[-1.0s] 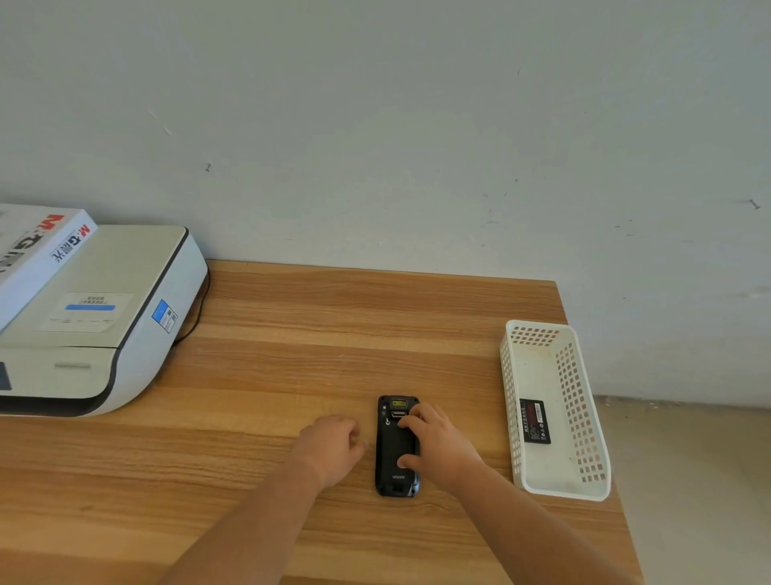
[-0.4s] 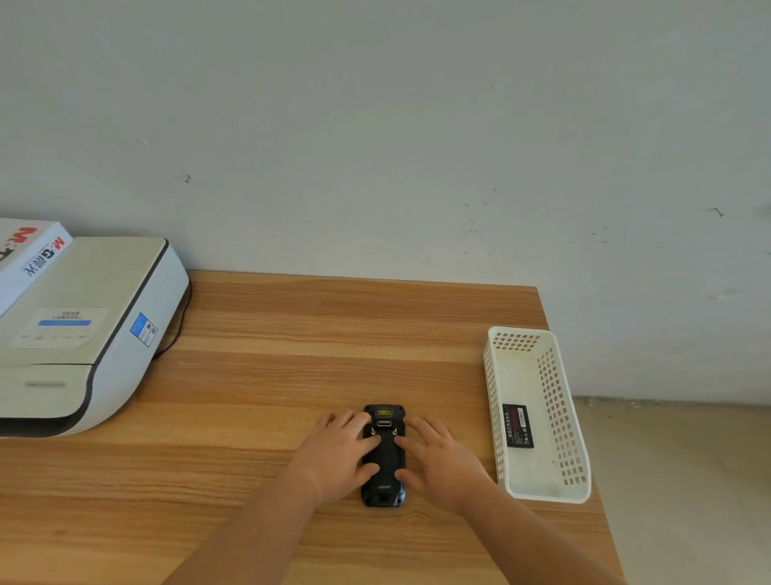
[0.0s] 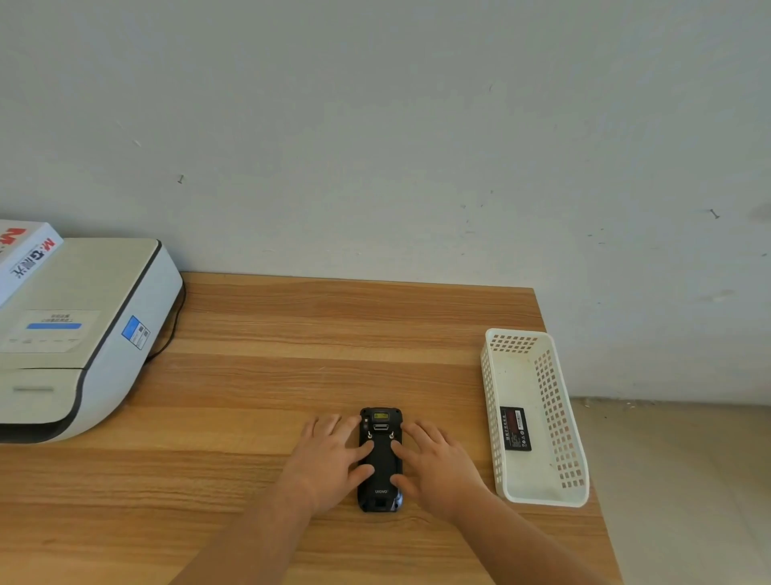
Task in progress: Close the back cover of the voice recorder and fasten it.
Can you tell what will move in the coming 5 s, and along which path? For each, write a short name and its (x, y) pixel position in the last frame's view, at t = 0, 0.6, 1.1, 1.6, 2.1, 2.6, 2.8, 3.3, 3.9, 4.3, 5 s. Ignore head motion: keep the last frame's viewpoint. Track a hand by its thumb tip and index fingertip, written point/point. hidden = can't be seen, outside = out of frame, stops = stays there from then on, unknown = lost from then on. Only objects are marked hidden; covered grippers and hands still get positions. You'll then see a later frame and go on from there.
left hand: (372, 463)/(372, 436) (372, 477)/(371, 451) (372, 437)/(373, 414) (373, 440)/(373, 422) (372, 439)/(371, 424) (369, 435)/(370, 427) (367, 432)/(370, 426) (370, 437)/(369, 429) (373, 442)/(376, 419) stops
right hand: (394, 472)/(393, 437) (393, 478)/(393, 443) (393, 442)/(391, 417) stops

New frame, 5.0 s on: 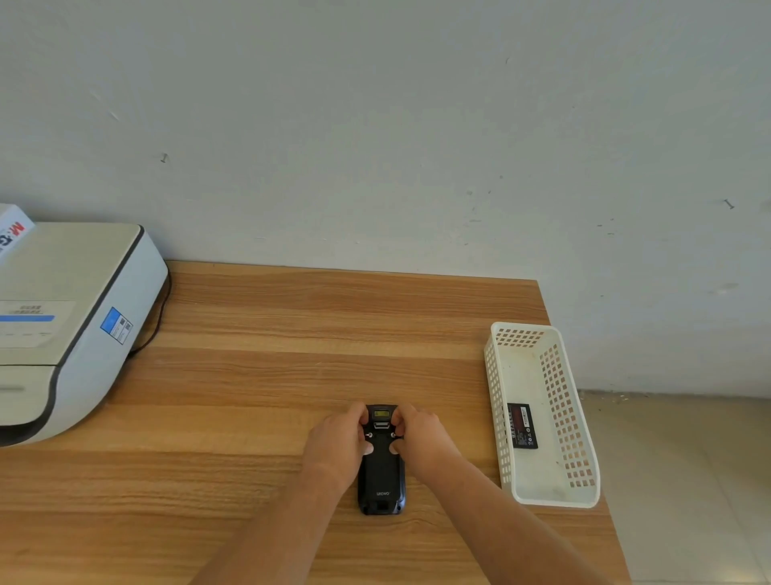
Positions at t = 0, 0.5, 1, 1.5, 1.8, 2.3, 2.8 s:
left hand: (371, 439)/(371, 419) (377, 453)/(371, 421) (374, 441)/(357, 444) (374, 449)/(358, 442) (374, 454)/(360, 443) (374, 477)/(360, 456) (374, 499)/(360, 463)
right hand: (395, 439)/(393, 417) (393, 448)/(396, 425) (386, 437)/(405, 435) (389, 443)/(407, 441) (391, 450)/(405, 446) (392, 473)/(404, 463) (391, 492)/(403, 472)

